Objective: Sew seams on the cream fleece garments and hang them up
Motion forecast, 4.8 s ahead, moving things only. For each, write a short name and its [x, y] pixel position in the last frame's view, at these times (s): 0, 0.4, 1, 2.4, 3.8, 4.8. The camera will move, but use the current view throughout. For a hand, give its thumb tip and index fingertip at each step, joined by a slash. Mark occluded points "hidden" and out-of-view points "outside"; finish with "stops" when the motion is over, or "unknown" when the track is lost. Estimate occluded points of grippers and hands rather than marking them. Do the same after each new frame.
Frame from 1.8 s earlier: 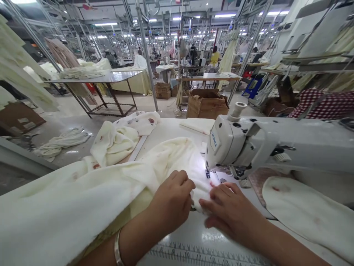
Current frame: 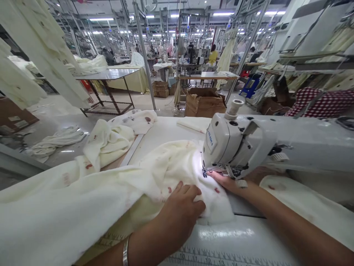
cream fleece garment: [122, 192] [120, 189] [122, 191] [131, 185] [126, 182] [126, 183]
left hand: [200, 212]/[200, 212] [195, 201]/[200, 201] [197, 169]/[199, 166] [204, 199]/[204, 192] [200, 188]/[196, 187] [203, 191]/[202, 181]

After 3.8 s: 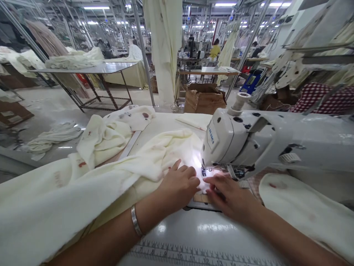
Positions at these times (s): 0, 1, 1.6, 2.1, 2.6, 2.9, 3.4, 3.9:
cream fleece garment: [122, 181] [121, 182] [123, 180] [124, 181] [125, 180] [126, 178] [121, 192] [128, 186]
left hand: [199, 187]/[195, 186] [202, 190]/[201, 179] [204, 185]/[203, 187] [203, 187]/[200, 189] [204, 187]/[201, 190] [203, 175]/[198, 178] [191, 193]/[194, 195] [194, 185]/[201, 184]
right hand: [211, 189]/[205, 182] [210, 195]/[207, 196] [211, 192]/[208, 194] [217, 185]/[211, 186] [221, 181]/[217, 179] [222, 177]/[217, 173] [217, 194]/[209, 189] [203, 226]/[196, 219]

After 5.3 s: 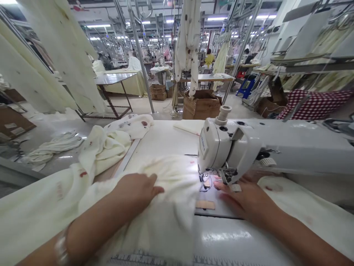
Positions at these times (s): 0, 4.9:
cream fleece garment: [138, 207] [160, 237]
left hand: [159, 183]/[152, 179] [175, 238]/[179, 237]
right hand: [223, 191]/[213, 184] outside

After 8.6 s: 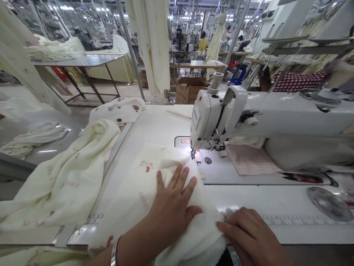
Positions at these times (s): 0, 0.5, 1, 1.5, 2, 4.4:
cream fleece garment: [152, 203] [151, 196] [152, 199] [151, 200] [157, 178] [142, 164]
left hand: [201, 206]/[195, 179] [206, 186]/[197, 168] [203, 190]/[196, 170] [202, 199]/[195, 175] [189, 173]/[188, 155] unknown

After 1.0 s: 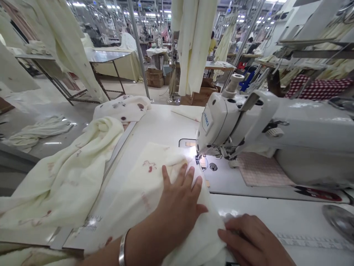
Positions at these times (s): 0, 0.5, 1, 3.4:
cream fleece garment: [152, 203] [150, 205] [159, 181] [144, 165]
left hand: [208, 200]/[200, 177] [207, 210]/[200, 183] [193, 180]/[193, 160] unknown

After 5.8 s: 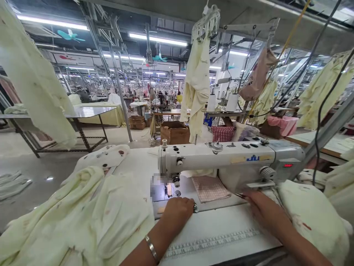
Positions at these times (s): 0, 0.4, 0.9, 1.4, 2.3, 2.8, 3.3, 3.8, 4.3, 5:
red-handled thread snips: [242, 196] [247, 153] [218, 205] [226, 209] [226, 209] [218, 208] [203, 231] [192, 231] [195, 248] [193, 236]
metal bobbin case: [195, 208] [181, 211] [178, 204] [170, 199] [190, 226] [183, 227] [182, 227] [182, 231] [191, 244] [183, 236]
left hand: [187, 203]/[190, 205] [176, 206]/[181, 205] [174, 201]/[178, 201] [166, 198]/[171, 199] [189, 228]/[189, 225] [182, 231]/[182, 228] [181, 230]/[183, 222] [180, 234]/[184, 229] [189, 243]/[192, 242] [183, 237]/[185, 231]
right hand: [249, 197]/[243, 197] [248, 157]/[244, 149] [215, 207]/[210, 197] [186, 204]/[182, 201] [197, 225]/[195, 228] [214, 214]/[213, 213] [210, 232]/[203, 224] [200, 235]/[194, 230] [199, 242]/[197, 249] [203, 239]/[197, 232]

